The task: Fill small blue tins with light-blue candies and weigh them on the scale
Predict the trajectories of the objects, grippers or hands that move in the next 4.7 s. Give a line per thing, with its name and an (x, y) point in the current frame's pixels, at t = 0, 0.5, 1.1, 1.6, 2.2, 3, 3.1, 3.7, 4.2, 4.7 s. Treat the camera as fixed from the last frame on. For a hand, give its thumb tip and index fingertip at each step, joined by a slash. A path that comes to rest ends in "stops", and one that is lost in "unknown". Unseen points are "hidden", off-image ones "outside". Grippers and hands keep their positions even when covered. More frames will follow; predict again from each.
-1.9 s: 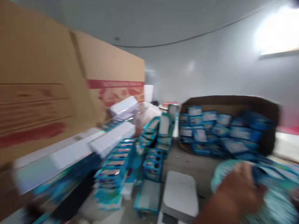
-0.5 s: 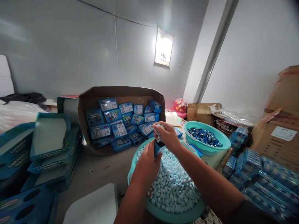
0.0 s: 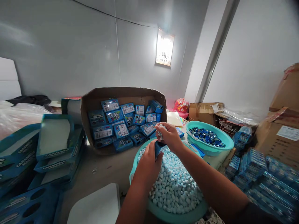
handful of light-blue candies: (160, 134) (160, 138) (161, 134) (161, 136) (161, 137) (161, 138) (160, 137) (160, 138) (160, 142) (160, 141)

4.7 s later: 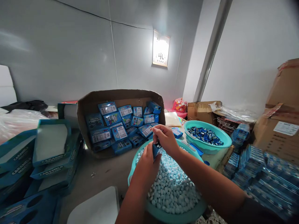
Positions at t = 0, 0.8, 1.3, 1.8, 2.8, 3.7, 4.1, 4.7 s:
small blue candy tin: (156, 149) (156, 150) (156, 149) (156, 150) (157, 149) (155, 146) (128, 149) (83, 217)
left hand: (158, 153)/(156, 142) (158, 153)/(155, 141) (158, 153)/(156, 143) (159, 153)/(157, 143) (158, 153)/(155, 143) (156, 150)/(150, 140) (130, 156)/(121, 143) (89, 220)/(90, 189)
right hand: (153, 127)/(152, 132) (155, 128)/(156, 133) (157, 130)/(156, 132) (158, 130)/(156, 137) (165, 122)/(154, 138) (162, 122)/(151, 130) (147, 145)/(148, 147) (153, 167)/(150, 164)

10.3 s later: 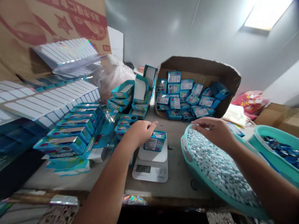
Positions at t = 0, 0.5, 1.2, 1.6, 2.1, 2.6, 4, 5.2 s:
left hand: (157, 123)/(146, 134) (142, 107)/(147, 119) (146, 113)/(150, 118) (136, 148)/(143, 144) (134, 150)/(138, 150) (138, 148)/(138, 148) (204, 160)/(204, 161) (206, 160)/(207, 161)
right hand: (192, 126)/(191, 126) (150, 137)/(147, 136) unknown

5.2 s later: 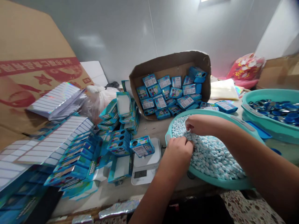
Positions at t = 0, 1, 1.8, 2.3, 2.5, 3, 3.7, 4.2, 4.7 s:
left hand: (189, 149)/(191, 150) (134, 138)/(135, 132) (141, 154)/(137, 165) (143, 158)/(143, 161) (139, 158)/(139, 159) (139, 146)/(136, 141) (201, 160)/(203, 159) (167, 143)/(171, 138) (138, 141)/(139, 139)
right hand: (193, 130)/(189, 132) (195, 131)/(189, 133) (189, 124)/(185, 127) (191, 127)/(185, 130) (191, 126)/(185, 129) (192, 125)/(183, 127) (192, 133)/(187, 132) stops

